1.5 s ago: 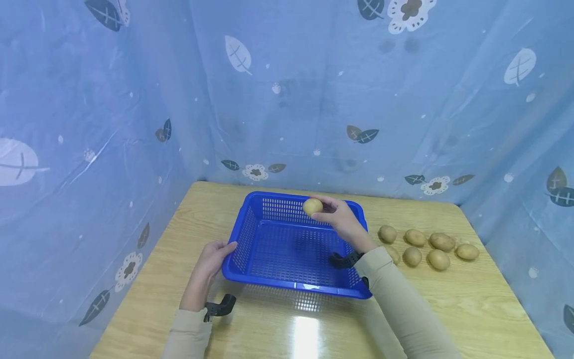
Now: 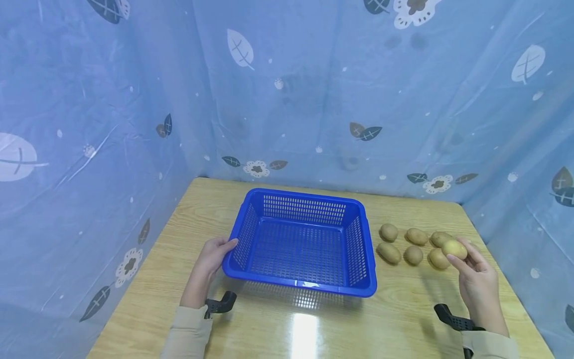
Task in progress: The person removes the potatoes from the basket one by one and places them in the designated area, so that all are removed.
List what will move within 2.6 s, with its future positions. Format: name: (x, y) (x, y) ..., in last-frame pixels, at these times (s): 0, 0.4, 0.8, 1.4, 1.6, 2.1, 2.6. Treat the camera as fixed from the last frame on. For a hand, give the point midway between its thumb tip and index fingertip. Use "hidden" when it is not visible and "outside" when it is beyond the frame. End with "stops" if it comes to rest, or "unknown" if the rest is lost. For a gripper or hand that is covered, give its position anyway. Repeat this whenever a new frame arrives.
pale yellow potato: (454, 250) (468, 264) (466, 268) (464, 266) (464, 266) (465, 266) hidden
right hand: (459, 247) (473, 263) (472, 268) (469, 262) (469, 262) (474, 263) unknown

